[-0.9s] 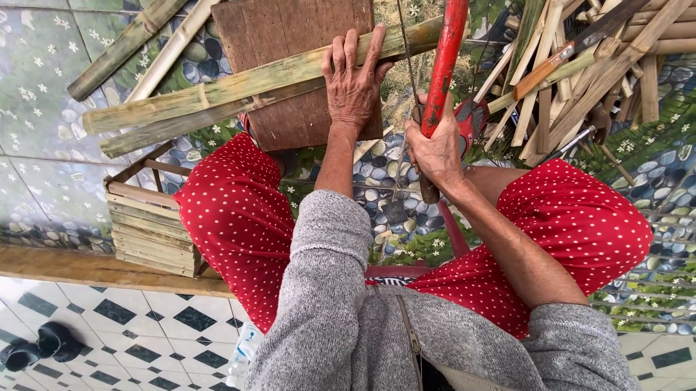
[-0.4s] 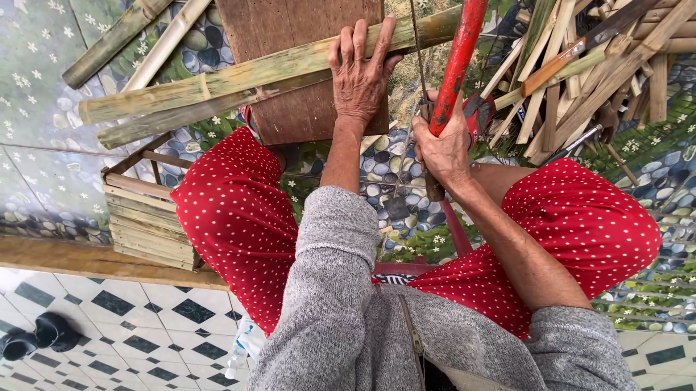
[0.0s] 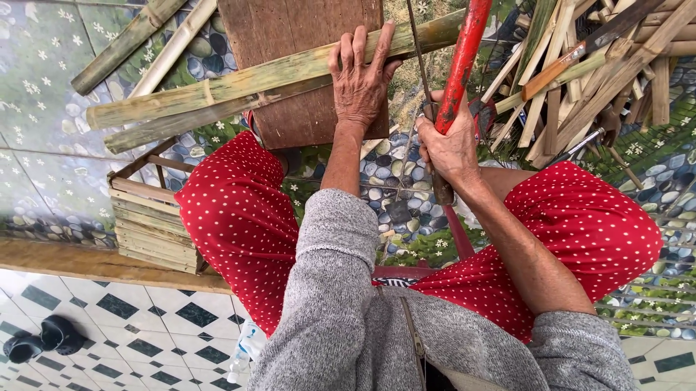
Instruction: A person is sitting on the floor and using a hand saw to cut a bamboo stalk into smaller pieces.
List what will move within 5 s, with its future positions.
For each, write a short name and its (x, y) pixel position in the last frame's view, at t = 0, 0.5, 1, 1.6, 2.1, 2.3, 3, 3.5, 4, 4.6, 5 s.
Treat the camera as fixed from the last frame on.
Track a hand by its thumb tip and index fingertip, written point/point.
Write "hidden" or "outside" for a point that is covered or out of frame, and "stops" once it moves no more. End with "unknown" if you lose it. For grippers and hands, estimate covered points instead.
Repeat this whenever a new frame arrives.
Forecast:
red bow saw: (462, 60) (468, 57) (467, 56) (444, 67) (467, 75) (459, 73) (475, 79) (501, 116) (473, 93) (464, 86) (461, 94)
right hand: (421, 120)/(432, 100) (422, 119)/(433, 99) (420, 120)/(431, 101) (412, 124)/(425, 99) (416, 118)/(421, 103) (416, 118)/(422, 103) (424, 134)/(428, 118) (431, 192)/(436, 177) (416, 141)/(427, 124) (414, 129)/(425, 112) (414, 132)/(426, 116)

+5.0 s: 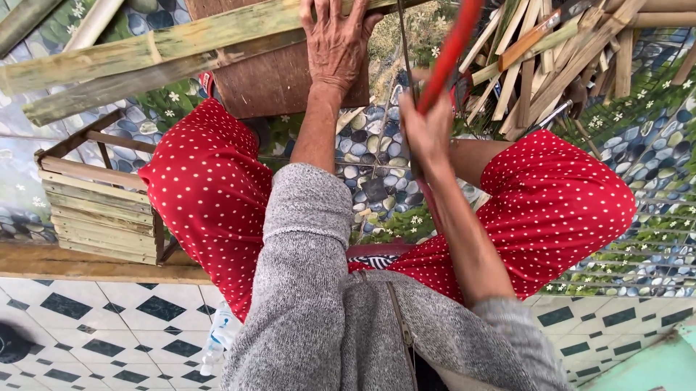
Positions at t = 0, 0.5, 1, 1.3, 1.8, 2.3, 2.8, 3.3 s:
red bow saw: (451, 52) (480, 75) (485, 68) (427, 43) (424, 49) (425, 44) (432, 53) (449, 65)
right hand: (401, 95)/(413, 78) (409, 136)/(417, 124) (402, 126)/(413, 112) (396, 66)/(407, 45) (397, 62)/(407, 43) (397, 57)/(406, 39) (398, 83)/(413, 60) (404, 103)/(419, 82)

